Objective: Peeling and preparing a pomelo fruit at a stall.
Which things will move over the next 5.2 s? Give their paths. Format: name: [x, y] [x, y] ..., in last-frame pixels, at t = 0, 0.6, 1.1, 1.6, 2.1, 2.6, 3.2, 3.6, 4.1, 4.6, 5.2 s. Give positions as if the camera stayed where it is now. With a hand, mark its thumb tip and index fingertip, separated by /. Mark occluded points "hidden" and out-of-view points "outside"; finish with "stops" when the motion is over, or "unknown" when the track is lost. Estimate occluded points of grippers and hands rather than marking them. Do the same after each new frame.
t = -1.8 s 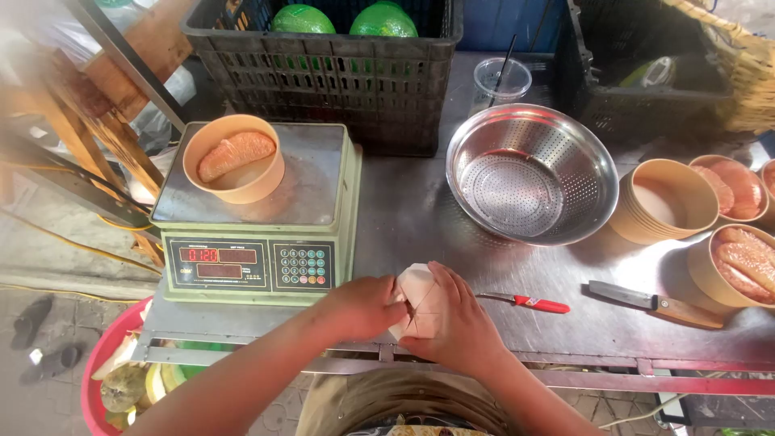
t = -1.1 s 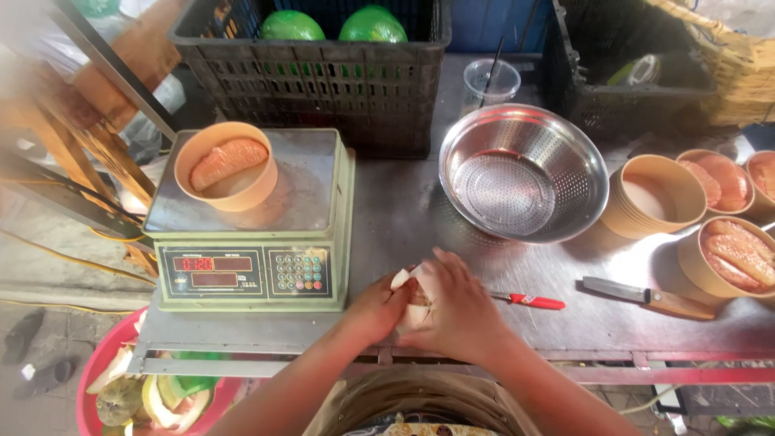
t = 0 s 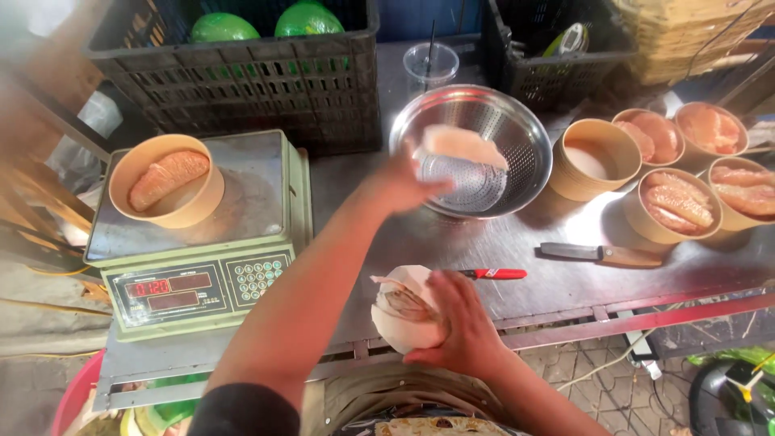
peeled pomelo: [408, 309] [396, 306] [390, 306] [393, 302] [388, 302] [397, 313] [451, 340] [420, 336] [406, 314] [401, 315] [399, 330]
piece of pomelo pith: [463, 147] [491, 153] stops
piece of pomelo pith: hidden hidden [374, 269] [374, 257] [371, 261] [373, 268] [356, 258] [456, 172] [440, 163] stops
left hand: [448, 185]/[407, 139] [398, 290]/[391, 275] [390, 281]/[381, 265] [382, 254]/[380, 264] [380, 259]/[384, 274] [379, 275]/[368, 284] [352, 251]/[344, 255] [444, 148]/[437, 154] [387, 310]/[402, 263] [400, 306]/[391, 294] [398, 314]/[403, 295]
right hand: [407, 358]/[431, 279] [406, 340]/[406, 257] [390, 345]/[406, 260] [389, 327]/[400, 261] [373, 326]/[383, 269] [390, 339]/[396, 291] [447, 379]/[483, 349] [420, 378]/[457, 321] [412, 343]/[431, 285] [387, 351]/[405, 280] [386, 367]/[398, 294]

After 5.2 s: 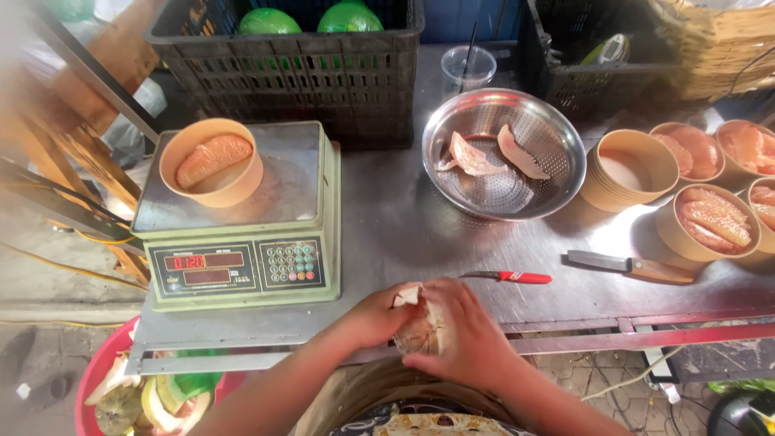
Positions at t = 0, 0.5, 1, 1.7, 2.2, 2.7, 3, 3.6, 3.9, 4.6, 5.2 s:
peeled pomelo: [421, 325] [431, 327] [480, 352] [434, 322] [435, 306] [427, 294] [427, 296] [423, 290] [425, 297] stops
red-handled paring knife: [509, 276] [509, 276] [509, 276] [509, 276] [509, 276] [509, 276] [509, 276] [509, 276] [502, 277] [471, 336] [456, 327]
piece of pomelo pith: [407, 296] [404, 295] [396, 263] [502, 183] stops
left hand: [421, 309]/[425, 291] [402, 293]/[396, 284] [385, 244]/[376, 231] [434, 333]/[442, 279] [439, 329]/[423, 270] [433, 320]/[418, 267] [426, 305]/[423, 260] [426, 287]/[421, 248] [417, 297]/[395, 258] [422, 306]/[393, 290] [417, 312]/[393, 300]
right hand: [409, 360]/[424, 288] [427, 354]/[448, 292] [475, 392]/[515, 347] [433, 359]/[448, 289] [427, 347]/[446, 268] [422, 326]/[443, 258] [414, 328]/[449, 252] [414, 311]/[442, 251] [505, 296]/[506, 268] [472, 357]/[463, 311] [457, 342]/[450, 302]

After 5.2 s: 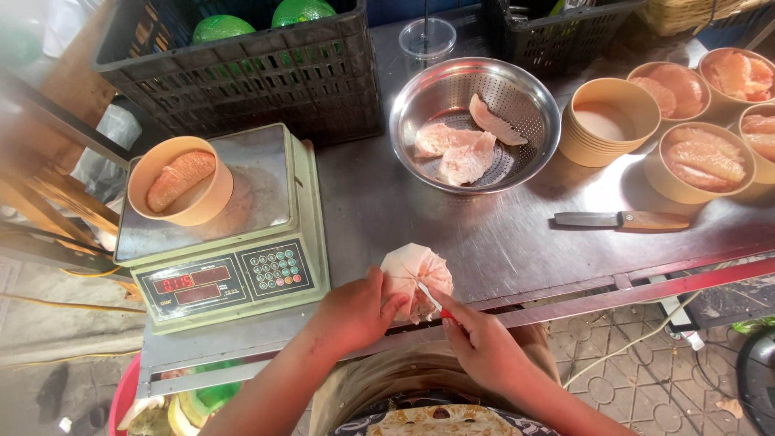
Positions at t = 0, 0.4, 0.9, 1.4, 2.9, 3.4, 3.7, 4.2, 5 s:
peeled pomelo: [414, 282] [415, 279] [422, 272] [416, 271] [447, 299] [434, 299] [421, 287] [410, 292] [412, 294]
red-handled paring knife: [441, 309] [449, 315] [491, 263] stops
piece of pomelo pith: hidden hidden hidden [402, 247] [386, 246] [391, 123] [433, 151] stops
piece of pomelo pith: hidden hidden hidden hidden hidden hidden hidden [410, 267] [384, 273]
left hand: [403, 299]/[378, 291] [401, 293]/[377, 286] [413, 273]/[402, 226] [408, 259]/[398, 242] [374, 226]/[369, 234] [375, 121]/[358, 122] [432, 294]/[437, 230] [413, 280]/[411, 258] [396, 272]/[400, 285]
right hand: [446, 323]/[434, 284] [455, 329]/[443, 297] [454, 287]/[464, 235] [406, 304]/[419, 239] [453, 333]/[470, 282] [438, 344]/[453, 280] [429, 322]/[440, 237] [399, 327]/[421, 249] [405, 332]/[425, 252]

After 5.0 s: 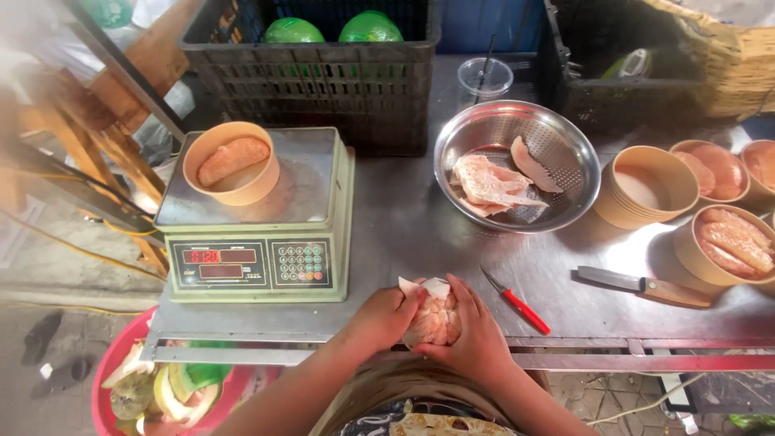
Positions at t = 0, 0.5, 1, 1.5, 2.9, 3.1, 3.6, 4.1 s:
peeled pomelo: [432, 315] [427, 325] [454, 352] [434, 325] [489, 358] [485, 361] [475, 345] [424, 289]
piece of pomelo pith: [409, 288] [394, 285] [395, 261] [516, 196] [516, 196] [516, 196] hidden hidden
piece of pomelo pith: hidden hidden hidden hidden [403, 270] [437, 227] [514, 198] [514, 198]
left hand: [421, 290]/[421, 303] [400, 282]/[412, 294] [387, 264]/[380, 269] [451, 287]/[463, 249] [406, 232]/[394, 243] [430, 188]/[420, 203] [443, 381]/[470, 309] [431, 323]/[416, 259]
right hand: [419, 351]/[453, 276] [421, 358]/[450, 283] [447, 382]/[464, 339] [422, 332]/[461, 277] [475, 396]/[529, 360] [479, 393]/[535, 343] [475, 368]/[512, 317] [513, 311]/[516, 285]

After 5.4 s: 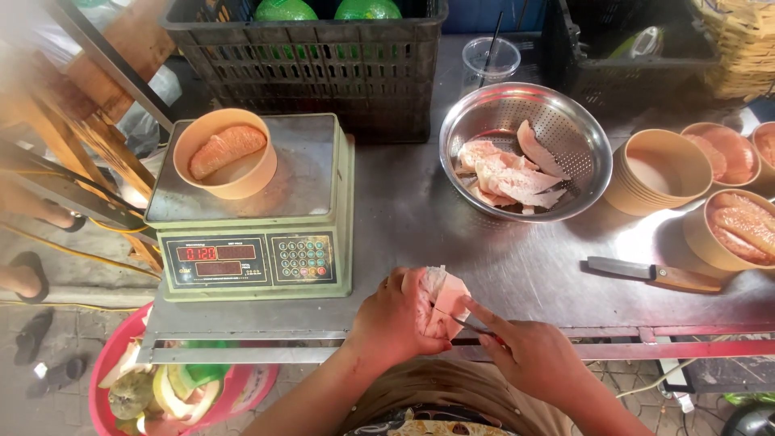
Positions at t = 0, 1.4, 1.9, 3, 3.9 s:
peeled pomelo: [436, 304] [433, 295] [424, 291] [433, 286] [415, 296]
red-handled paring knife: [482, 331] [458, 302] [455, 293] [461, 274] hidden
piece of pomelo pith: hidden hidden hidden [449, 266] [475, 238]
left hand: [446, 348]/[418, 270] [442, 339]/[413, 264] [437, 329]/[403, 258] [444, 326]/[409, 259] [430, 338]/[387, 271]
right hand: [484, 338]/[466, 289] [459, 307]/[447, 279] [449, 291]/[446, 268] [464, 287]/[464, 269] [496, 250]/[493, 241]

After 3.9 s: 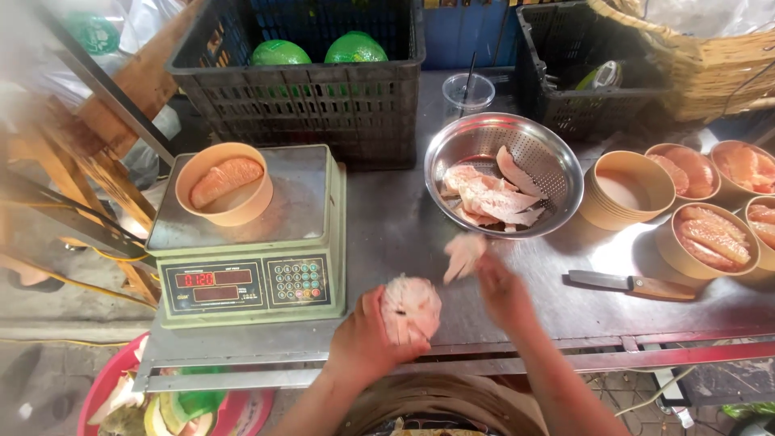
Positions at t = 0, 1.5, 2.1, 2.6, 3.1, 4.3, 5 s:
peeled pomelo: [408, 311] [424, 316] [421, 318] [421, 317] [426, 324] [429, 315] [433, 317]
red-handled paring knife: hidden [459, 327] [453, 324] [448, 321] hidden [451, 303] [457, 310]
piece of pomelo pith: [464, 256] [482, 193] stops
left hand: [423, 352]/[380, 287] [431, 363]/[406, 278] [430, 361]/[403, 281] [429, 362]/[401, 278] [427, 364]/[412, 282] [436, 353]/[414, 271] [437, 355]/[416, 273]
right hand: [484, 267]/[481, 258] [469, 336]/[450, 297] [451, 321]/[441, 300] [451, 330]/[431, 298] [540, 240]/[531, 229] [458, 309]/[444, 286] [456, 296]/[444, 281]

